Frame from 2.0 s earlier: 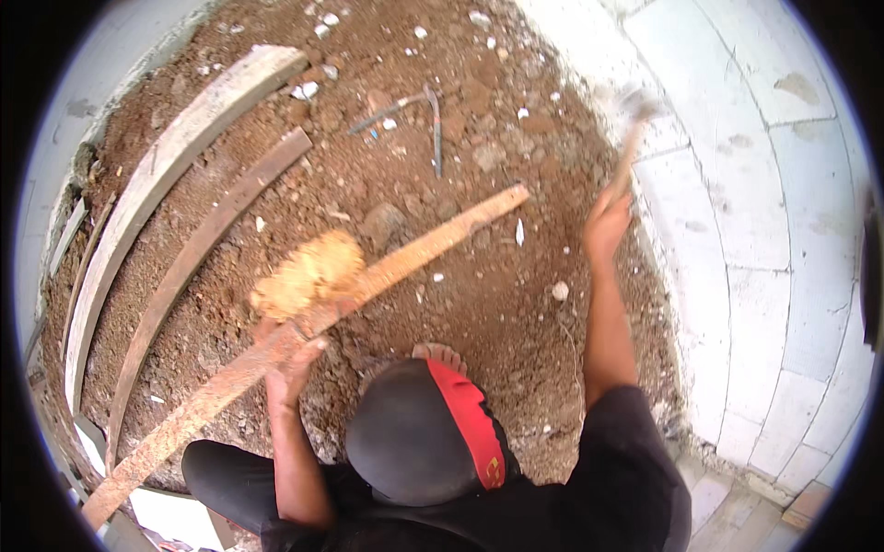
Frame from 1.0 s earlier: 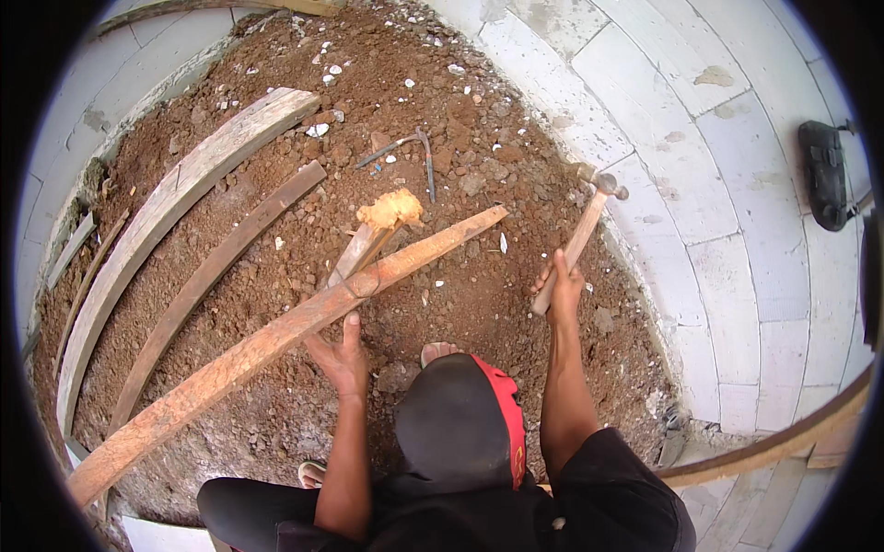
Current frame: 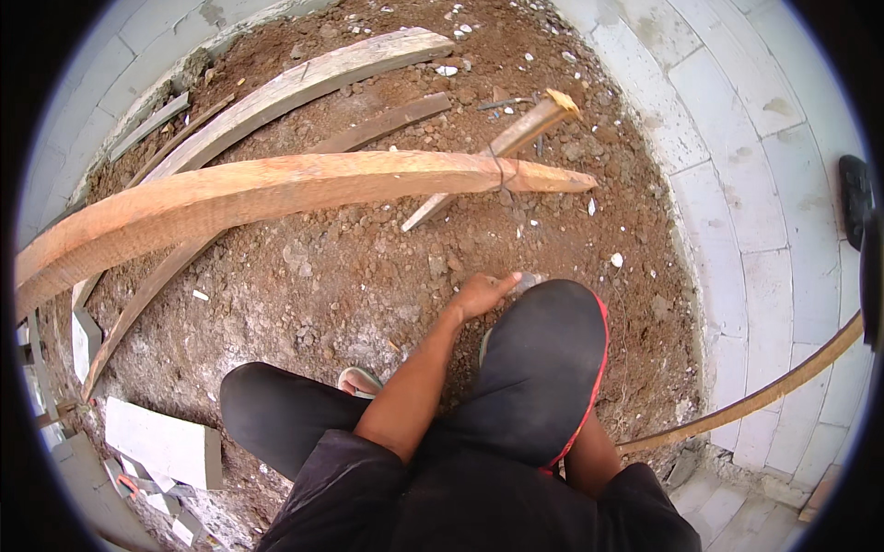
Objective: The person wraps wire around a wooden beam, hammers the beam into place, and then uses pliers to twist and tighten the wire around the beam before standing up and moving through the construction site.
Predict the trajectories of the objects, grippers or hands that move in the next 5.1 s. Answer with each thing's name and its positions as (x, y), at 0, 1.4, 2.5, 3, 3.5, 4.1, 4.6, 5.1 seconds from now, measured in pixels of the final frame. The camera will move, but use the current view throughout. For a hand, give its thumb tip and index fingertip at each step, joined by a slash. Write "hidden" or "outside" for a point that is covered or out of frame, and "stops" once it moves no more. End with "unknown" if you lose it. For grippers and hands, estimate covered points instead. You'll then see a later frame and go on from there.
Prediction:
wooden-handled hammer: (529, 282) (550, 275) stops
ball of white string: (616, 228) (616, 228) (476, 171) (379, 126) (453, 175) (444, 168) (479, 197) (506, 226)
left hand: (513, 270)/(495, 297) (552, 267)/(545, 248) (475, 234)/(464, 189) (179, 282)/(176, 216) (381, 269)/(382, 230) (395, 225)/(397, 186) (436, 248)/(429, 227) (467, 268)/(454, 255)
right hand: (523, 321)/(517, 329) (642, 245)/(646, 245) (544, 218)/(513, 159) (595, 253)/(554, 261) (795, 133)/(763, 137) (525, 251)/(494, 144) (502, 188)/(501, 220) (498, 203)/(497, 237)

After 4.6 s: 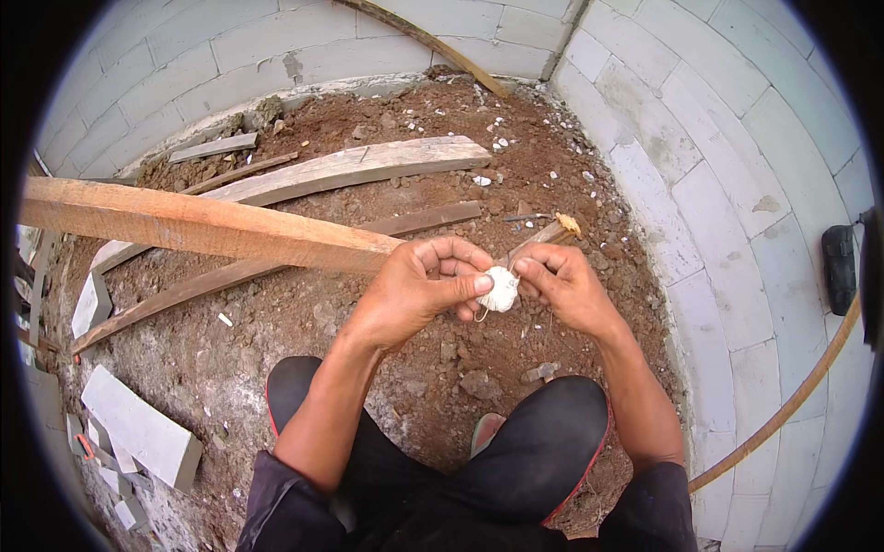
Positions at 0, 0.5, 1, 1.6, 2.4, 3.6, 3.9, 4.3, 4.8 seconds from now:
ball of white string: (497, 288) (505, 313) (489, 279) (508, 274) (507, 248) (532, 254) (532, 257) (520, 249) (528, 267)
left hand: (487, 278)/(483, 272) (496, 295)/(490, 291) (482, 283)/(476, 277) (509, 274)/(509, 265) (501, 251)/(495, 245) (536, 254)/(540, 235) (534, 261)/(535, 239) (517, 256)/(515, 234) (523, 269)/(526, 249)
right hand: (519, 263)/(515, 283) (515, 270)/(511, 289) (509, 297)/(510, 318) (548, 264)/(543, 278) (505, 323)/(507, 323) (539, 292)/(535, 284) (535, 290)/(532, 281) (524, 322)/(528, 312) (544, 263)/(539, 264)

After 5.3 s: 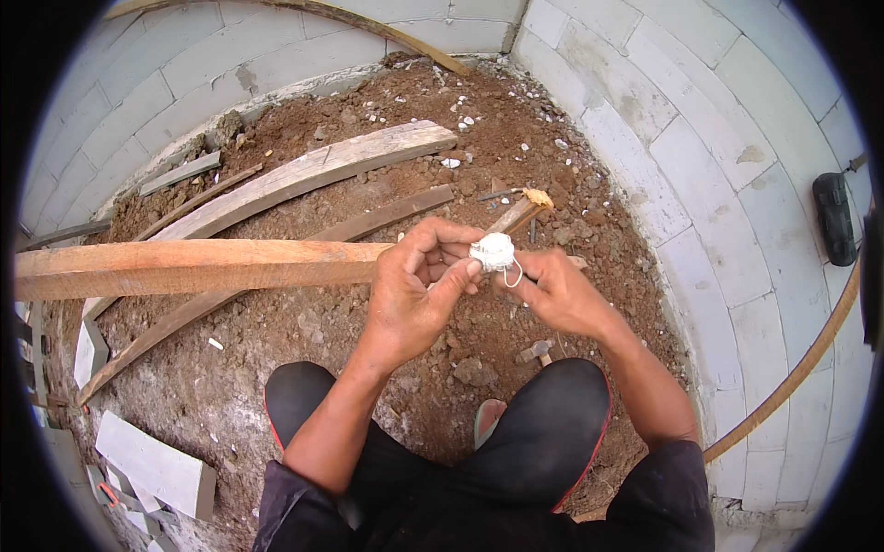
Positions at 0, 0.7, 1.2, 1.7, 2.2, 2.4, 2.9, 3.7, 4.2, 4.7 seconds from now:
ball of white string: (493, 253) (504, 291) (458, 282) (459, 273) (505, 326) (468, 275) (506, 352) (456, 293) (476, 303) (463, 444)
left hand: (480, 274)/(486, 250) (480, 297)/(488, 276) (443, 291)/(450, 268) (445, 285)/(447, 261) (471, 316)/(477, 290) (455, 295)/(463, 272) (471, 343)/(480, 321) (438, 312)/(444, 288) (453, 306)/(462, 287) (407, 454)/(404, 448)
right hand: (508, 287)/(510, 289) (515, 271)/(513, 273) (478, 336)/(478, 326) (477, 347)/(480, 341) (510, 287)/(505, 286) (486, 344)/(493, 337) (511, 303)/(504, 298) (475, 341)/(476, 335) (502, 314)/(502, 313) (479, 402)/(474, 394)

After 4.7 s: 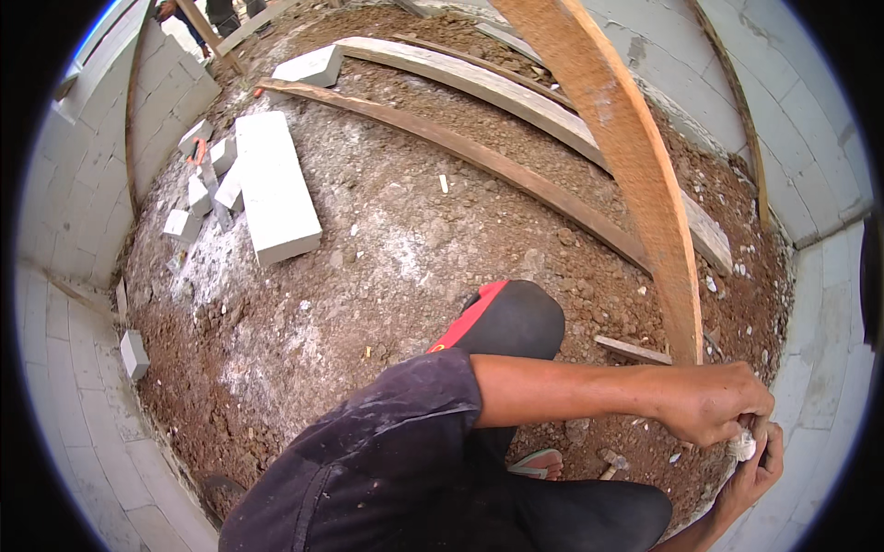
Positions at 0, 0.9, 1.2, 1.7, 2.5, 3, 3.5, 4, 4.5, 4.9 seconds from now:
ball of white string: (743, 446) (744, 368) (730, 416) (734, 407) (742, 397) (742, 392) (741, 403) (706, 342) (314, 365) (322, 369)
left hand: (733, 426)/(745, 421) (738, 372)/(747, 365) (731, 417)/(739, 404) (738, 405)/(740, 399) (744, 396)/(745, 393) (741, 392)/(746, 391) (739, 405)/(744, 402) (697, 344)/(711, 333) (323, 361)/(319, 356) (325, 375)/(319, 366)
right hand: (756, 432)/(749, 426) (750, 375)/(749, 373) (734, 464)/(738, 458) (531, 544)/(520, 537) outside/(494, 545) (537, 539)/(525, 529) (545, 533)/(537, 528) (573, 510)/(573, 510) (571, 449)/(581, 444) (578, 453)/(591, 448)

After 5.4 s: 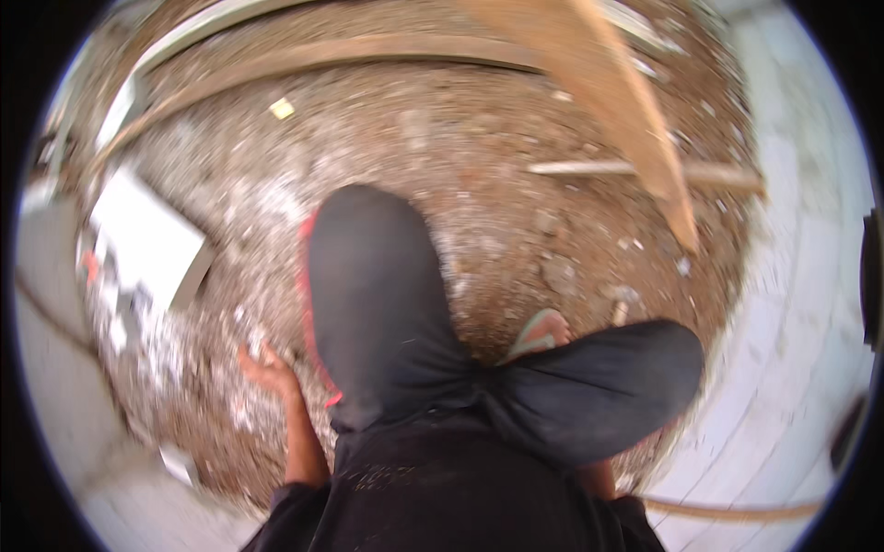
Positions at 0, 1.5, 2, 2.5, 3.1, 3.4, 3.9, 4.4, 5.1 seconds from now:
metal pincer pliers: (703, 138) (703, 138) (715, 151) (751, 148) (772, 355) (769, 318) (709, 255) (680, 235) (676, 247)
dark tie wire: (712, 183) (712, 183) (712, 183) (712, 183) (704, 199) (701, 198) (699, 200) (704, 200) (710, 202)
left hand: (266, 338)/(244, 339) (736, 223)/(719, 223) (740, 225)/(734, 235) (727, 228)/(717, 222) (706, 243)/(705, 247) (696, 250)/(697, 252) (693, 254)/(693, 256) (693, 255)/(692, 256) (719, 253)/(703, 252)
right hand: (612, 359)/(627, 355) (721, 171)/(719, 176) (728, 182)/(724, 185) (776, 181)/(774, 184) (783, 372)/(781, 368) (777, 347)/(776, 333) (728, 313)/(740, 296) (703, 297)/(716, 275) (707, 286)/(708, 273)

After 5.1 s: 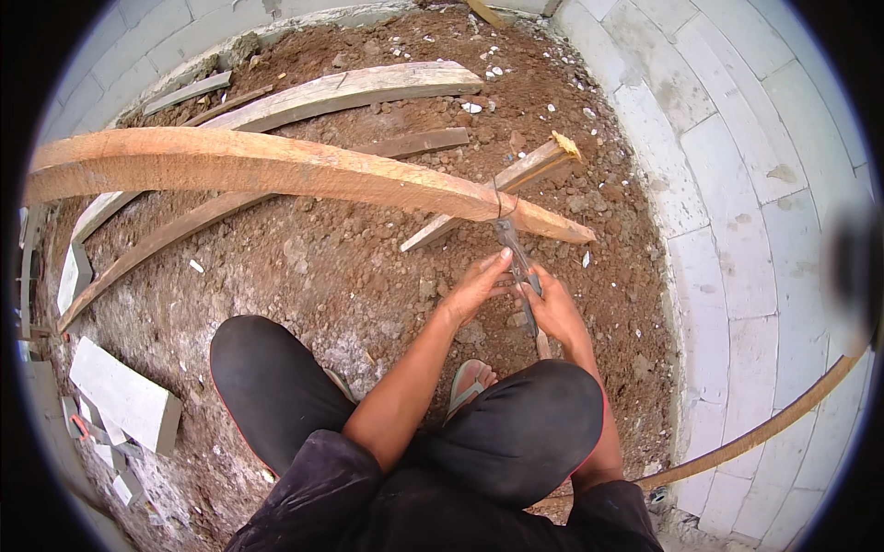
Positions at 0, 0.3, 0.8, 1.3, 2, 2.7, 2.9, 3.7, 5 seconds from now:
metal pincer pliers: (518, 262) (515, 268) (519, 261) (504, 266) (540, 240) (505, 265) (504, 257) (509, 254) (520, 244)
left hand: (505, 251)/(513, 256) (495, 243)/(523, 247) (531, 233)/(529, 240) (518, 231)/(522, 252) (526, 234)/(520, 256) (510, 227)/(522, 241) (517, 224)/(520, 240) (494, 240)/(505, 257) (535, 229)/(524, 231)
right hand: (522, 284)/(522, 272) (512, 287)/(508, 286) (524, 308)/(538, 287) (498, 314)/(491, 313) (569, 269)/(570, 236) (512, 301)/(493, 302) (503, 314)/(520, 285) (531, 309)/(542, 280) (529, 286)/(534, 279)

